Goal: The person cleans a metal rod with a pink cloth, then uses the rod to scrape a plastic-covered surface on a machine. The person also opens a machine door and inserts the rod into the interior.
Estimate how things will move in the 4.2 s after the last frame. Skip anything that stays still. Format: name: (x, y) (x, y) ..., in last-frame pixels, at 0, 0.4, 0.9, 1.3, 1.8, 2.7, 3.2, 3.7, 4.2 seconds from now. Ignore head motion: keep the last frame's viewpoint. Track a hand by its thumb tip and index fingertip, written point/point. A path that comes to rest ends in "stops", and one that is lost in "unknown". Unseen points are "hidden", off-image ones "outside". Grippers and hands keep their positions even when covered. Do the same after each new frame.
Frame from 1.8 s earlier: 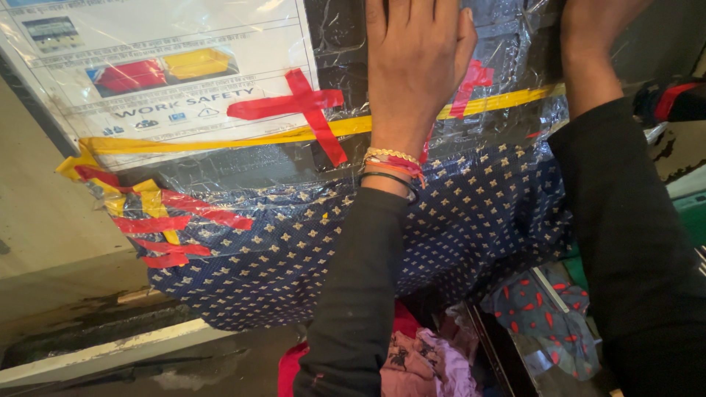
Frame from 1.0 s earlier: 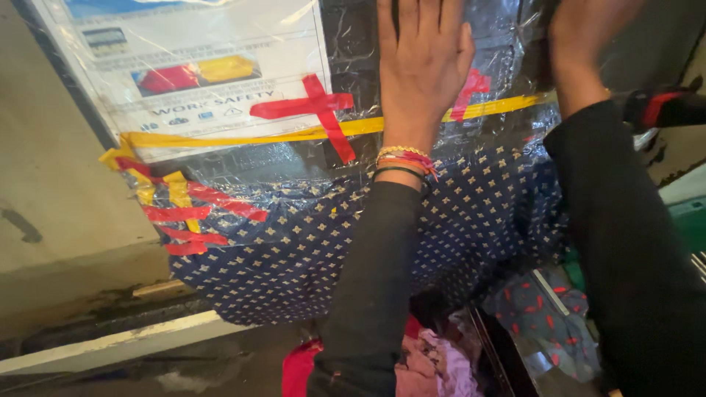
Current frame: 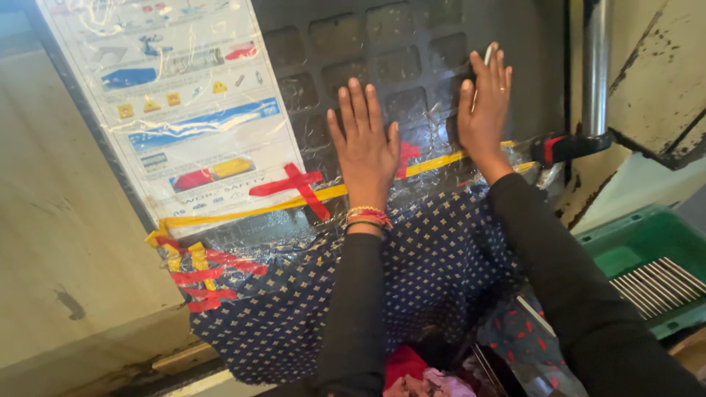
thin metal rod: (481, 75) (482, 80) (485, 94) (484, 115) (488, 158) (582, 28) (582, 30) (580, 37) (568, 39)
left hand: (394, 124)/(365, 85) (393, 126)/(366, 87) (397, 128)/(369, 89) (394, 130)/(367, 91) (397, 130)/(369, 90) (397, 133)/(367, 92) (402, 133)/(371, 91) stops
right hand: (467, 82)/(475, 54) (467, 84)/(474, 57) (472, 97)/(478, 71) (469, 120)/(474, 96) (477, 160)/(476, 136) (569, 63)/(571, 33) (567, 61)/(569, 29) (569, 70)/(565, 48) (568, 75)/(558, 52)

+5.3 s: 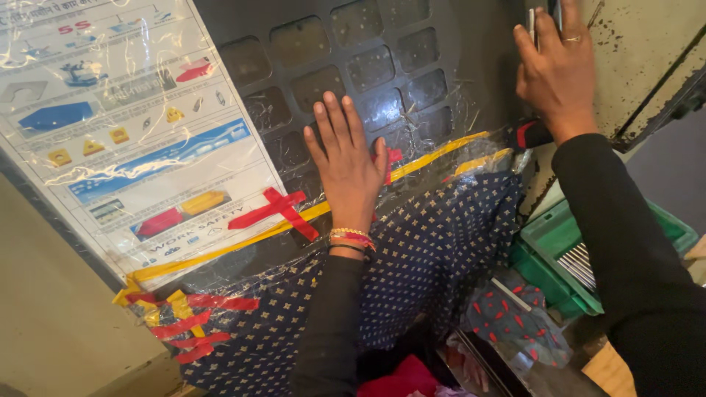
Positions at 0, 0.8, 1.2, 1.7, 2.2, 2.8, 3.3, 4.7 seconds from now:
thin metal rod: (532, 31) (530, 44) (533, 41) (529, 44) (530, 44) (533, 44) (531, 58) (406, 100)
right hand: (536, 66)/(525, 39) (531, 69)/(527, 59) (533, 68)/(526, 59) (530, 66)/(522, 56) (526, 67)/(522, 56) (529, 68)/(525, 57) (533, 73)/(526, 56) (398, 107)/(390, 83)

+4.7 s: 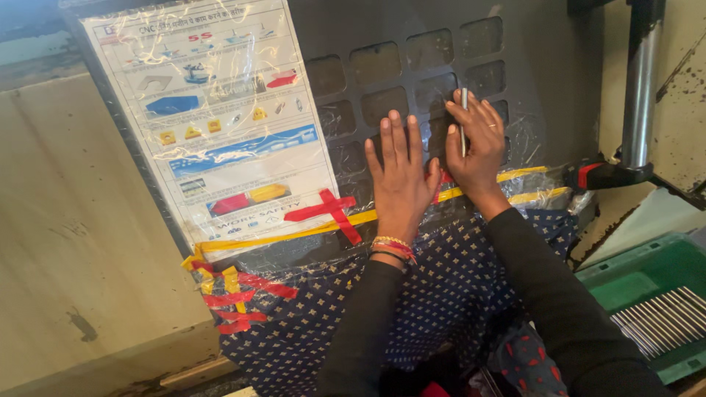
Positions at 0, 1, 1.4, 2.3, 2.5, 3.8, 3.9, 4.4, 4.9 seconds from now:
left hand: (434, 160)/(408, 118) (435, 159)/(410, 118) (435, 159)/(410, 117) (435, 159)/(409, 119) (435, 159)/(410, 118) (472, 191)/(409, 120) (472, 190)/(409, 120) (467, 184)/(408, 121) (469, 179)/(408, 120)

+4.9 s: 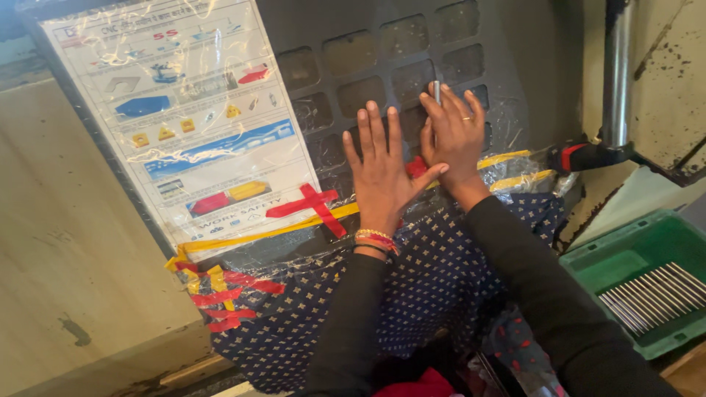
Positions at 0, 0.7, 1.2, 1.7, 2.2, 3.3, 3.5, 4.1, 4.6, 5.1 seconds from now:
left hand: (450, 167)/(386, 109) (449, 169)/(386, 109) (455, 177)/(387, 108) (454, 178)/(392, 108) (455, 182)/(391, 109) (442, 164)/(396, 112) (435, 160)/(398, 112) (445, 162)/(397, 112) (433, 157)/(398, 112) (452, 170)/(397, 112)

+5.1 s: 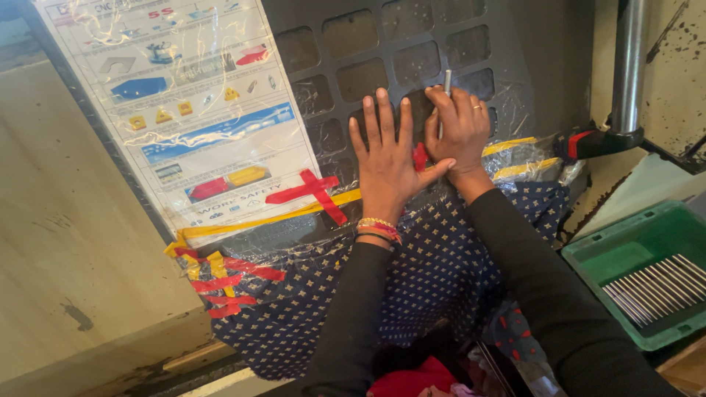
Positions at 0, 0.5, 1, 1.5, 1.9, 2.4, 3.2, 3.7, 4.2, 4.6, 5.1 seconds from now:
left hand: (457, 161)/(401, 99) (458, 166)/(400, 99) (455, 160)/(400, 99) (437, 154)/(402, 99) (431, 147)/(403, 100) (447, 151)/(402, 100) (448, 155)/(402, 100) (438, 152)/(403, 103) (420, 147)/(405, 115) (421, 149)/(412, 120) (422, 151)/(413, 122)

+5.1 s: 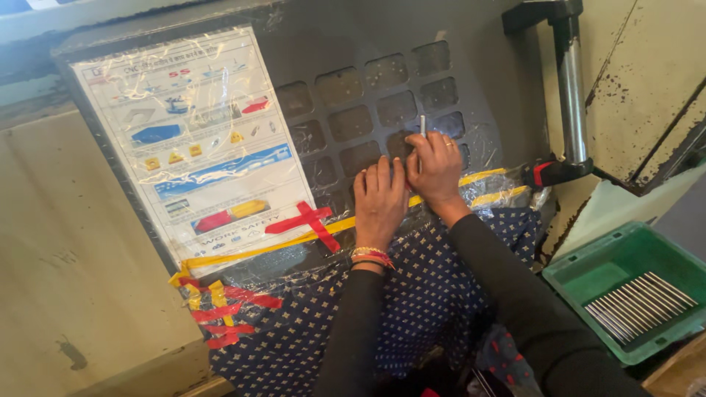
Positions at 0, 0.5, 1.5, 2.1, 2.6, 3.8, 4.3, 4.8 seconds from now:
thin metal rod: (422, 135) (422, 147) (597, 142) (582, 142) hidden (471, 215) (458, 204) (400, 189)
grey sliding machine door with safety poster: (346, 172) (346, 172) (346, 172) (344, 177) (348, 178) (248, 194) (244, 183) (298, 177)
left hand: (406, 183)/(395, 158) (404, 186)/(394, 160) (406, 191)/(389, 158) (401, 188)/(386, 156) (400, 190)/(388, 158) (425, 109)/(397, 72) (429, 59)/(420, 45) (471, 47)/(466, 41)
right hand: (414, 151)/(411, 137) (415, 161)/(411, 147) (582, 150)/(585, 135) (577, 145)/(573, 135) (571, 149)/(568, 141) (451, 220)/(459, 192) (463, 195)/(442, 195) (404, 183)/(393, 188)

